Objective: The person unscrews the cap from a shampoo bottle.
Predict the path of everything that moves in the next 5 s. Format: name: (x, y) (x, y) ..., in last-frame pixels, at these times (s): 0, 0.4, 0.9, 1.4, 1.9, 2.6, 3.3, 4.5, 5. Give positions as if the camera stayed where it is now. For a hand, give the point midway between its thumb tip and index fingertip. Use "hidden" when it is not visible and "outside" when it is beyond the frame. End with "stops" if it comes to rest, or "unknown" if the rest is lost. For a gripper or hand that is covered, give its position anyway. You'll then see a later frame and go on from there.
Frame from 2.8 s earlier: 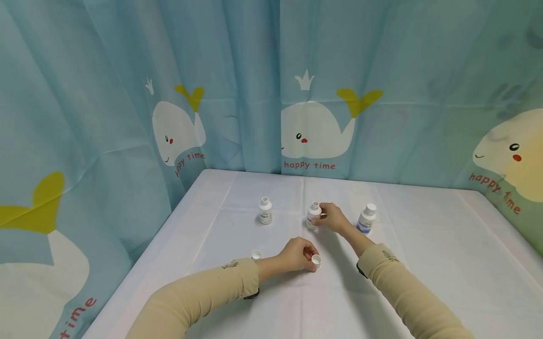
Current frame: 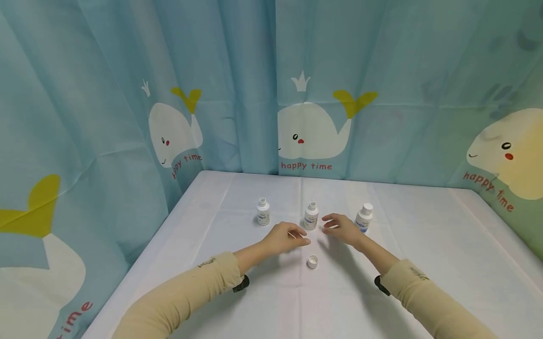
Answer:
left hand: (307, 240) (309, 232) (315, 225) (325, 222) (339, 211) (359, 201) (369, 202) stops
right hand: (323, 227) (328, 232) (335, 240) (349, 243) (361, 242) (375, 232) (376, 219) (362, 221) (362, 220)

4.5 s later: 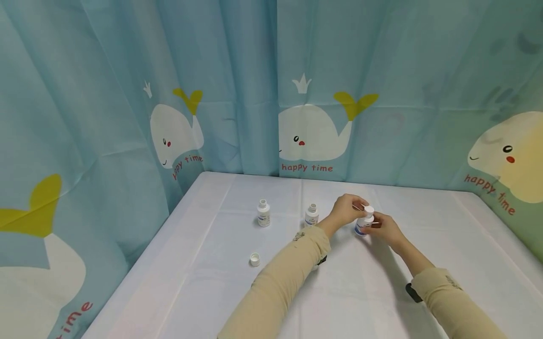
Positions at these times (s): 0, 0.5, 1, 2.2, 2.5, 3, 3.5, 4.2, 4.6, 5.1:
white bottle with blue label: (364, 223) (365, 222) (365, 217) (347, 210) (340, 212) (333, 219) (330, 219) (325, 225) stops
white screw cap: (369, 210) (370, 207) (370, 202) (352, 191) (344, 193) (330, 200) (321, 201) (318, 205) (317, 207) (312, 205)
left hand: (369, 210) (370, 206) (370, 201) (351, 192) (345, 193) (333, 203) (322, 203) (323, 205) (319, 206) (318, 209)
right hand: (362, 223) (363, 222) (363, 218) (345, 213) (339, 217) (332, 224) (327, 222) (322, 226) (320, 226) (315, 225)

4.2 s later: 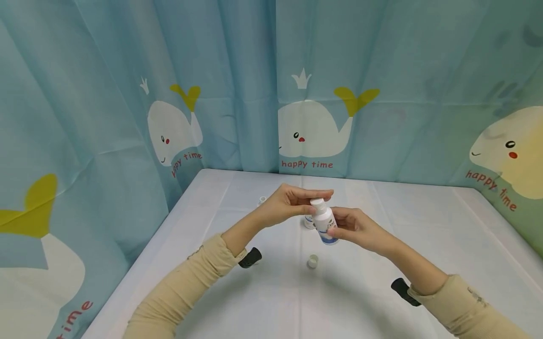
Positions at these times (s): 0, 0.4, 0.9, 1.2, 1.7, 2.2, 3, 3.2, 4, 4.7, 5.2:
left hand: (323, 204) (319, 204) (318, 207) (316, 206) (326, 195) (318, 193) (319, 198) (318, 199) (321, 193) (319, 200) (316, 202)

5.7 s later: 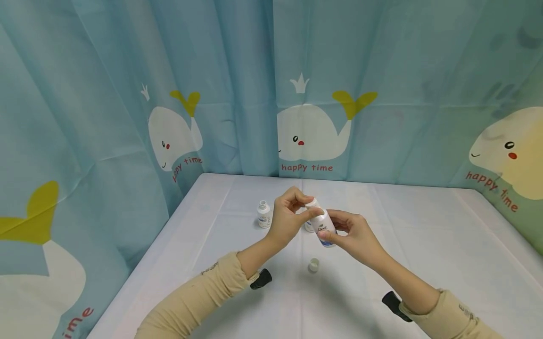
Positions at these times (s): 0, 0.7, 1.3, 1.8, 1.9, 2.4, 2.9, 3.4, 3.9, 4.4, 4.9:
left hand: (315, 210) (320, 194) (315, 202) (315, 204) (315, 205) (316, 210) (311, 215) (319, 204) (314, 206) (316, 209) (312, 214)

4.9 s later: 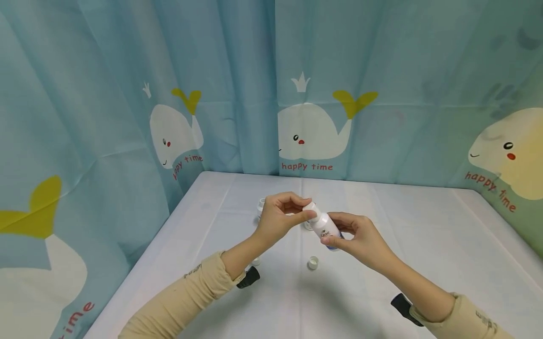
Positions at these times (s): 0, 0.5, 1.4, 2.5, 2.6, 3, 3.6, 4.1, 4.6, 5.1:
left hand: (312, 211) (317, 210) (313, 200) (311, 210) (314, 207) (312, 193) (318, 203) (318, 206) (313, 195) (317, 205)

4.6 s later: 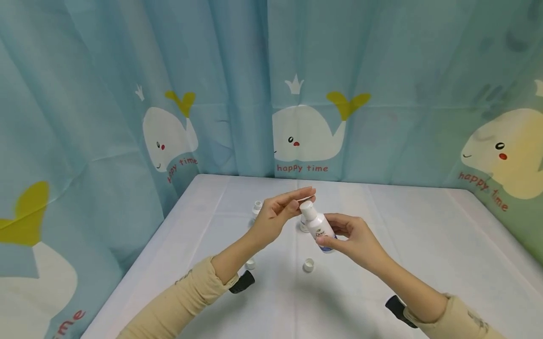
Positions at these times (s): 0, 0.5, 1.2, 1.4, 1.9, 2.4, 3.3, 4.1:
left hand: (307, 198) (310, 208) (307, 202) (308, 210) (308, 210) (306, 208) (307, 197) (306, 209)

